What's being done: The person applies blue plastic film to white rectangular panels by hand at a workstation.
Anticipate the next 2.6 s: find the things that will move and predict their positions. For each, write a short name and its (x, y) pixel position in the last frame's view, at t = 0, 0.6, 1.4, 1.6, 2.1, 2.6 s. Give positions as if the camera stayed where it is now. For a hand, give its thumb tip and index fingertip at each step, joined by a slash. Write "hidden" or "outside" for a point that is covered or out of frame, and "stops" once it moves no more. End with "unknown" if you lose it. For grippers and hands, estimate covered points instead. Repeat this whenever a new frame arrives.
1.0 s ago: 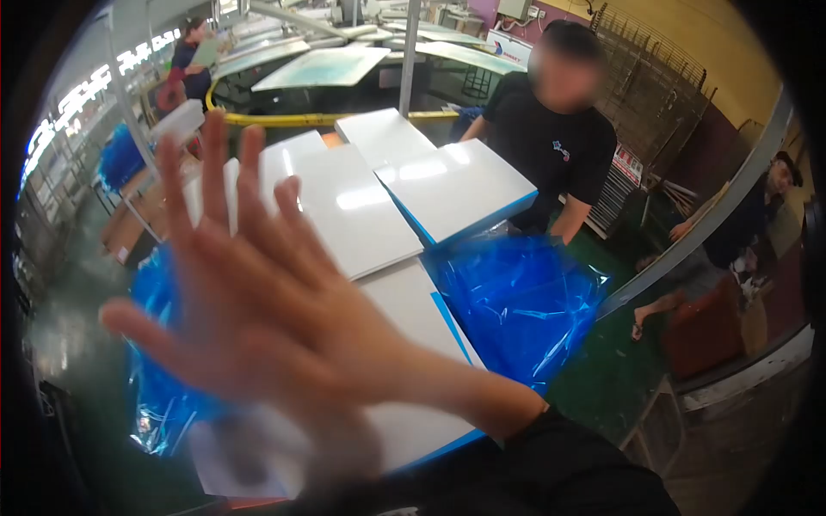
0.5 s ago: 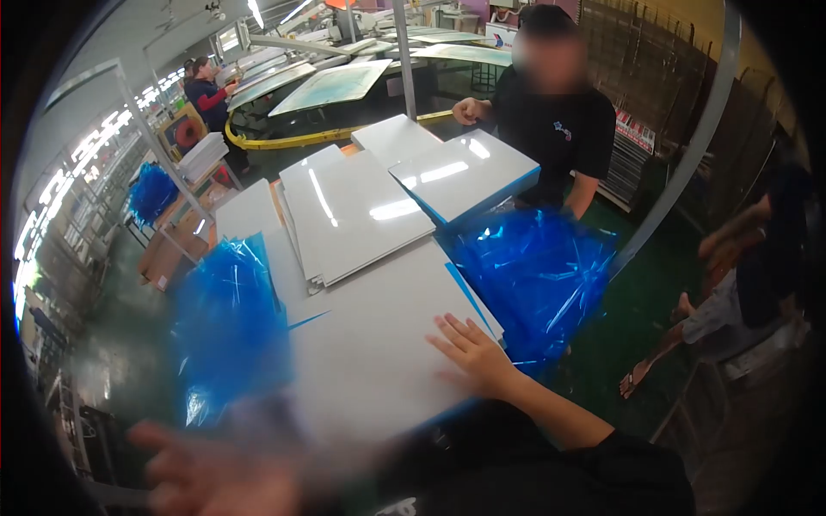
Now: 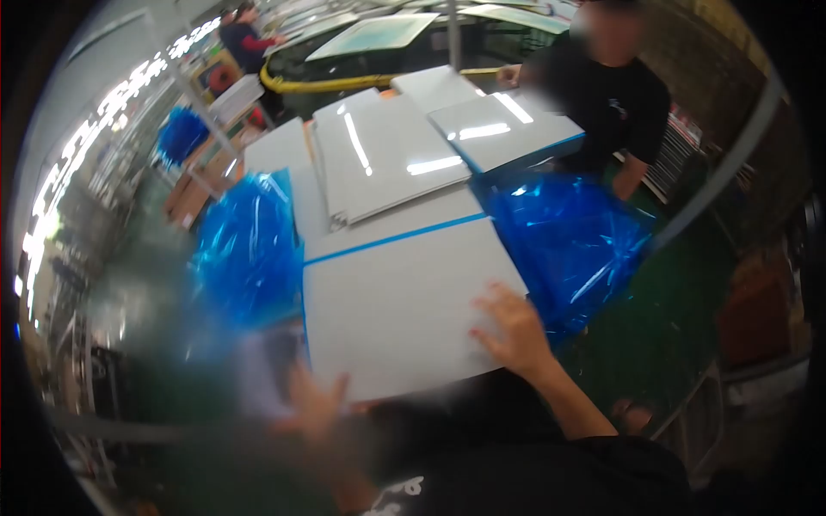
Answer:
white rectangular panel: (410, 310) (446, 302) (373, 140) (390, 146) (376, 150) (376, 150)
left hand: (346, 378)/(296, 358) (349, 354)/(297, 341) (344, 345)/(296, 337) stops
right hand: (476, 332)/(483, 292) (567, 291)/(565, 271) (383, 187)/(386, 175) (390, 181)/(391, 179) (390, 192)/(383, 202) (503, 308)/(518, 271)

